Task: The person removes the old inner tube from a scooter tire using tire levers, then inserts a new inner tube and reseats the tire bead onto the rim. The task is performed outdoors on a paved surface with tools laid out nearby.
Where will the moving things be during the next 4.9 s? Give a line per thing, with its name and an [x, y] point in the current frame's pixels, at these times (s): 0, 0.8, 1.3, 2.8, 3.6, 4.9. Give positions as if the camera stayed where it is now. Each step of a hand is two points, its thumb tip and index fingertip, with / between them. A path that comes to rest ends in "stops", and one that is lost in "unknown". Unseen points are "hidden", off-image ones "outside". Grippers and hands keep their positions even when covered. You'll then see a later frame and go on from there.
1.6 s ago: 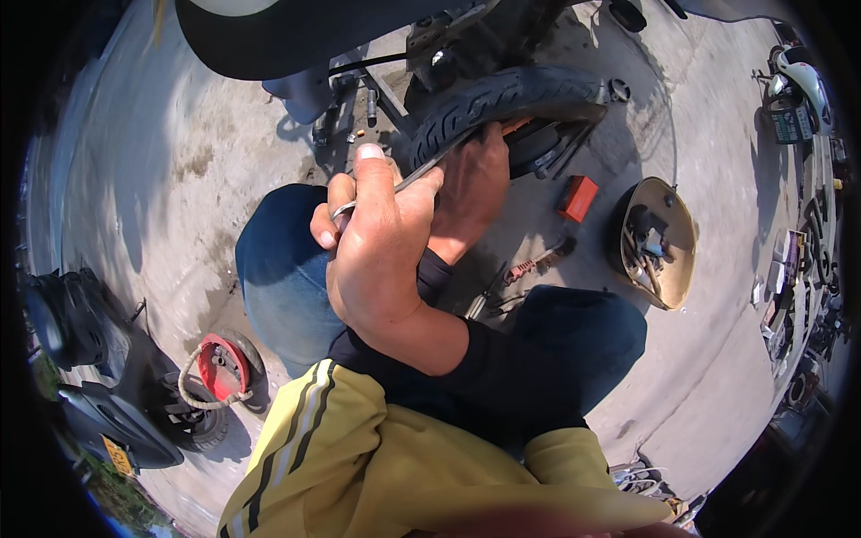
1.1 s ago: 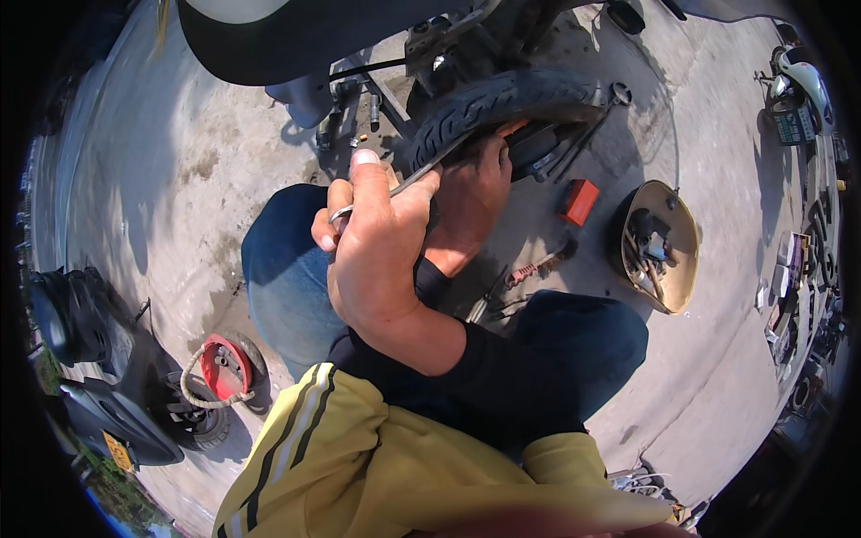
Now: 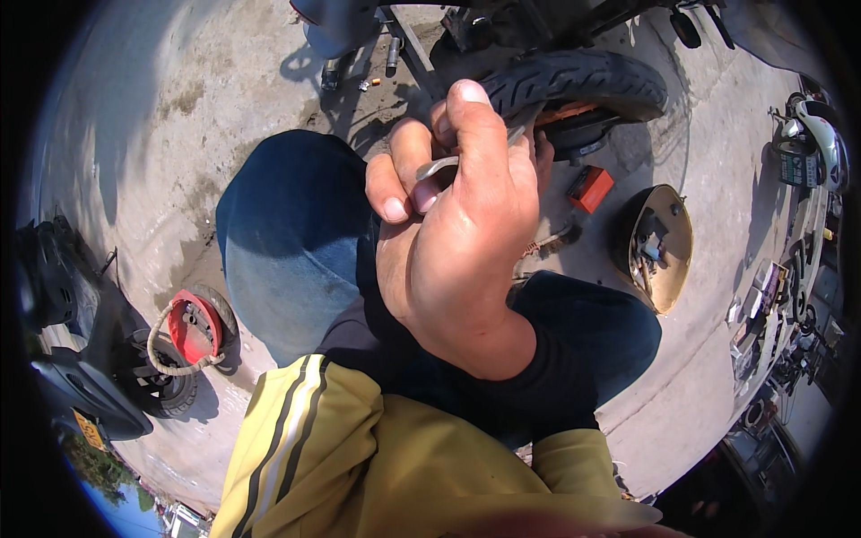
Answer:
metal tire lever: [451, 161] [582, 114] [599, 227] [560, 104] [534, 108] [518, 102]
black and silver screwdriver: [515, 287] [515, 287] [515, 287] [605, 237] [614, 167] [614, 150]
scooter wheel with black tire: [572, 105] hidden hidden [605, 124] stops
left hand: [553, 160]/[532, 127] [515, 107]/[517, 87] [568, 155]/[615, 162] [596, 107]/[617, 70] [572, 103]/[621, 61] [566, 107]/[613, 59]
right hand: [478, 82]/[460, 136] [614, 76]/[538, 79] [652, 234]/[598, 225] [600, 267]/[615, 245] [611, 181]/[623, 161] [622, 164]/[620, 135]

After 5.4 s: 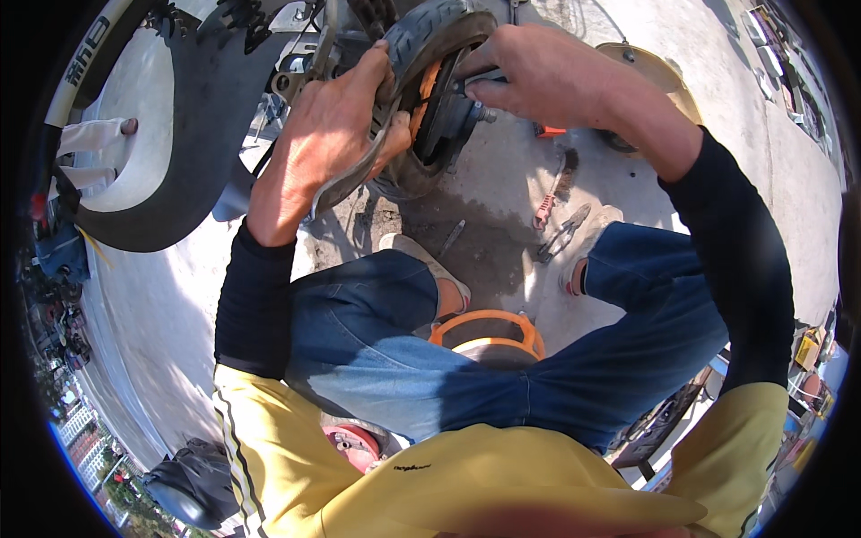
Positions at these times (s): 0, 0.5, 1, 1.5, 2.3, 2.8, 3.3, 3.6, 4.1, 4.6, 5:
metal tire lever: [366, 159] [367, 163] [371, 162] [365, 175] [365, 172] [368, 174] [378, 162] [384, 158] [380, 163] [375, 170] [469, 169]
black and silver screwdriver: [471, 81] [454, 114] [425, 171] [420, 179] [417, 162] [474, 141] [489, 74] [494, 129] [438, 169] [485, 98] [512, 180]
scooter wheel with black tire: [430, 97] [432, 103] [433, 81] [432, 76] [436, 76] [434, 76] [437, 81] [438, 75] [436, 72] [433, 77] [446, 73]
left hand: [399, 119]/[390, 48] [405, 118]/[388, 49] [402, 119]/[389, 49] [403, 127]/[386, 53] [401, 129]/[384, 49] [402, 129]/[386, 50] [396, 129]/[383, 46] [403, 128]/[387, 61] [404, 127]/[386, 70] [404, 130]/[385, 80] [436, 124]/[409, 81]
right hand: [479, 92]/[470, 71] [475, 141]/[464, 107] [423, 186]/[421, 175] [398, 176]/[406, 162] [407, 180]/[414, 173] [450, 133]/[459, 131] [460, 61]/[462, 73] [464, 114]/[470, 114] [431, 181]/[437, 172] [459, 86]/[462, 96] [499, 189]/[511, 180]

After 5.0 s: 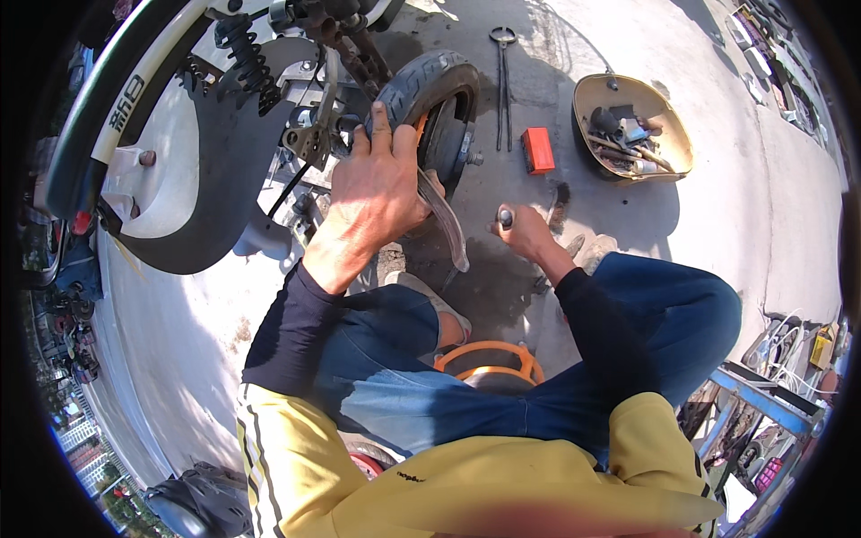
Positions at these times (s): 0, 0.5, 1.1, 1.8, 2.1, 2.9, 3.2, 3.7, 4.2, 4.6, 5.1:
metal tire lever: [443, 215] [516, 224] stops
black and silver screwdriver: [504, 218] [469, 287] stops
orange cardboard box: [538, 149] [541, 145] [585, 99] [508, 196] [486, 194] [515, 162] [532, 159] [524, 154] [533, 155] [546, 173] [552, 127]
black rubber inner tube: hidden hidden hidden hidden hidden hidden hidden hidden [499, 194] [503, 211] [480, 163]
scooter wheel with black tire: [424, 132] [445, 123] [506, 179] stops
left hand: [421, 175]/[395, 139] [458, 176]/[449, 171] [627, 150]/[539, 62] [515, 258]/[468, 133] [472, 235]/[452, 139] [456, 183]/[447, 126] [479, 193]/[506, 181] [515, 207]/[499, 169] [531, 198]/[516, 157] [527, 222]/[515, 193] [454, 205]/[431, 175]
right hand: [490, 228]/[502, 218] [521, 165]/[554, 142] [565, 158]/[598, 90] [512, 223]/[520, 134] [519, 200]/[501, 151] [518, 223]/[538, 128] [522, 210]/[558, 125] [539, 183]/[554, 126] [553, 187]/[544, 141] [560, 220]/[555, 161] [583, 167]/[602, 108]

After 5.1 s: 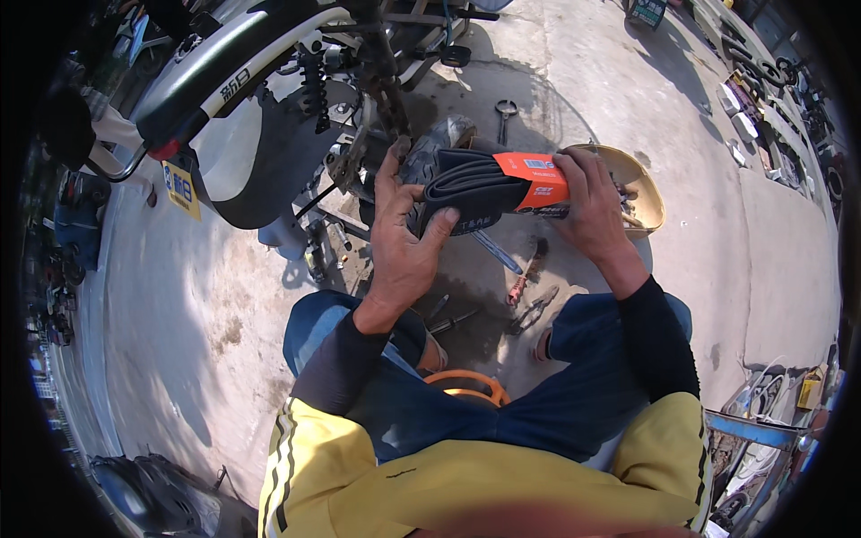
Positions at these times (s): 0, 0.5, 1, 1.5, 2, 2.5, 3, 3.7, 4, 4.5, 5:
orange cardboard box: [535, 183] [536, 64] stops
black rubber inner tube: [468, 188] [453, 192] [482, 154] [511, 151] [516, 159] [528, 149] [583, 165] [600, 200] [602, 208] [532, 182] [541, 232]
left hand: [446, 209]/[434, 190] [429, 174]/[441, 173] [441, 185]/[413, 145] [452, 173]/[435, 147] [475, 204]/[437, 159] [482, 211]/[452, 167] [552, 249]/[554, 217] [543, 200]/[520, 203] [532, 265]/[515, 238] [556, 212]/[571, 187] [521, 214]/[530, 194]
right hand: [547, 204]/[557, 155] [467, 230]/[477, 153] [520, 192]/[536, 150] [548, 187]/[571, 131] [558, 192]/[584, 134] [585, 160]/[592, 137] [626, 107]/[629, 95] [701, 126]/[705, 122] [685, 118]/[688, 113] [582, 153]/[568, 174] [555, 205]/[554, 198]

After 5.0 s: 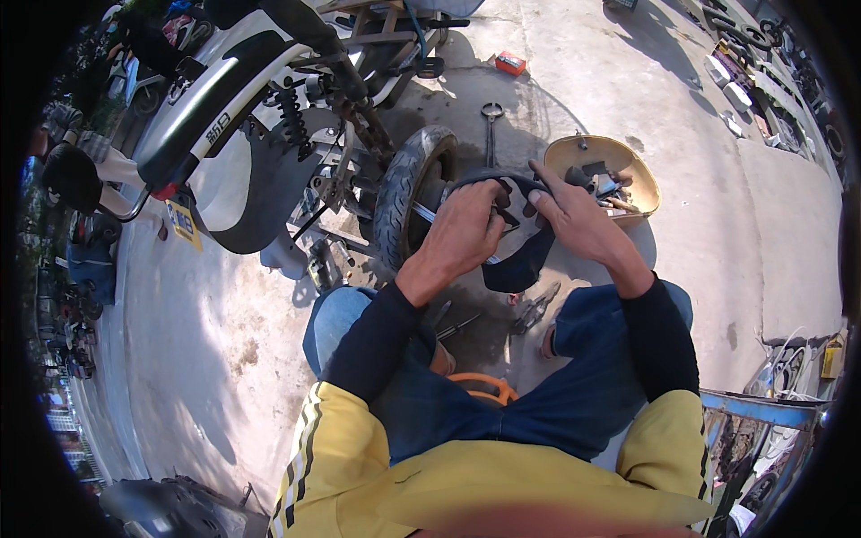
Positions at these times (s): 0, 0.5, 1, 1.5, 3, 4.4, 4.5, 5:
metal tire lever: [426, 214] [426, 214] [426, 214] [426, 214] [426, 214] [426, 214] [457, 213] [362, 150]
black rubber inner tube: [518, 229] [555, 236] [553, 235] [562, 227] [554, 227] [506, 228] [507, 241] [507, 241]
left hand: [495, 214]/[502, 193] [522, 224]/[519, 193] [539, 202]/[545, 200] [529, 184]/[540, 191] [531, 195]/[537, 192] [414, 226]/[369, 194] [413, 227]/[369, 196] [404, 217]/[368, 193]
right hand: [527, 200]/[530, 194] [554, 191]/[539, 184] [567, 185]/[553, 171] [571, 185]/[558, 168] [568, 178]/[553, 172] [486, 227]/[487, 232] [472, 237]/[465, 254] [423, 225]/[424, 230]

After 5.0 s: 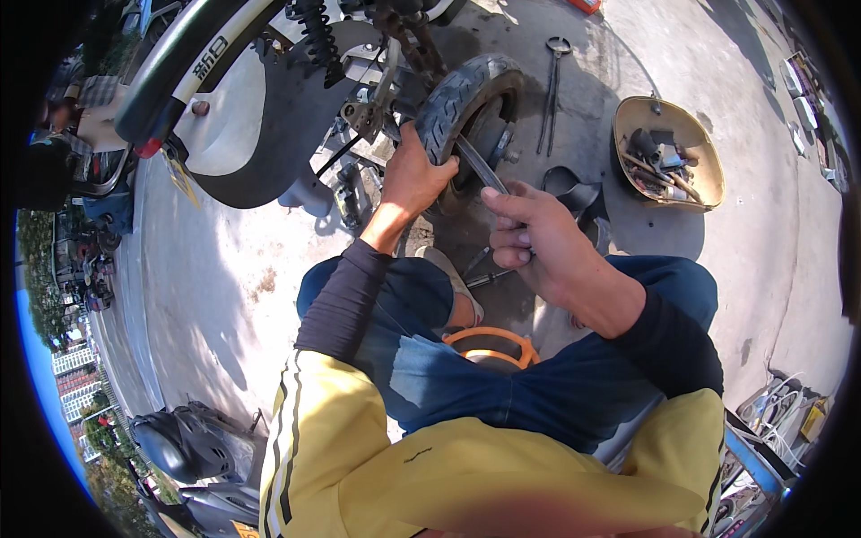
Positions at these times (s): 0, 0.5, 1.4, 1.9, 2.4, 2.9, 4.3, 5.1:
metal tire lever: [490, 179] [423, 167] [402, 124] [396, 113] [387, 119] [395, 122] stops
black rubber inner tube: [574, 199] [574, 199] [574, 199] [574, 199] [582, 188] [543, 194] [486, 184] [507, 173]
scooter wheel with black tire: [468, 130] [472, 126] [448, 159] [465, 139] [462, 135] [459, 140] [461, 137] [456, 143]
left hand: [457, 159]/[415, 124] [464, 153]/[425, 124] [460, 122]/[442, 92] [457, 116]/[435, 100] [445, 118]/[424, 101] [448, 121]/[428, 106] stops
right hand: [489, 188]/[485, 187] [562, 168]/[564, 117] [261, 86]/[283, 50] [565, 138]/[567, 121] [587, 143]/[588, 155] [578, 153]/[573, 144] [512, 151]/[518, 144] [532, 151]/[539, 128]

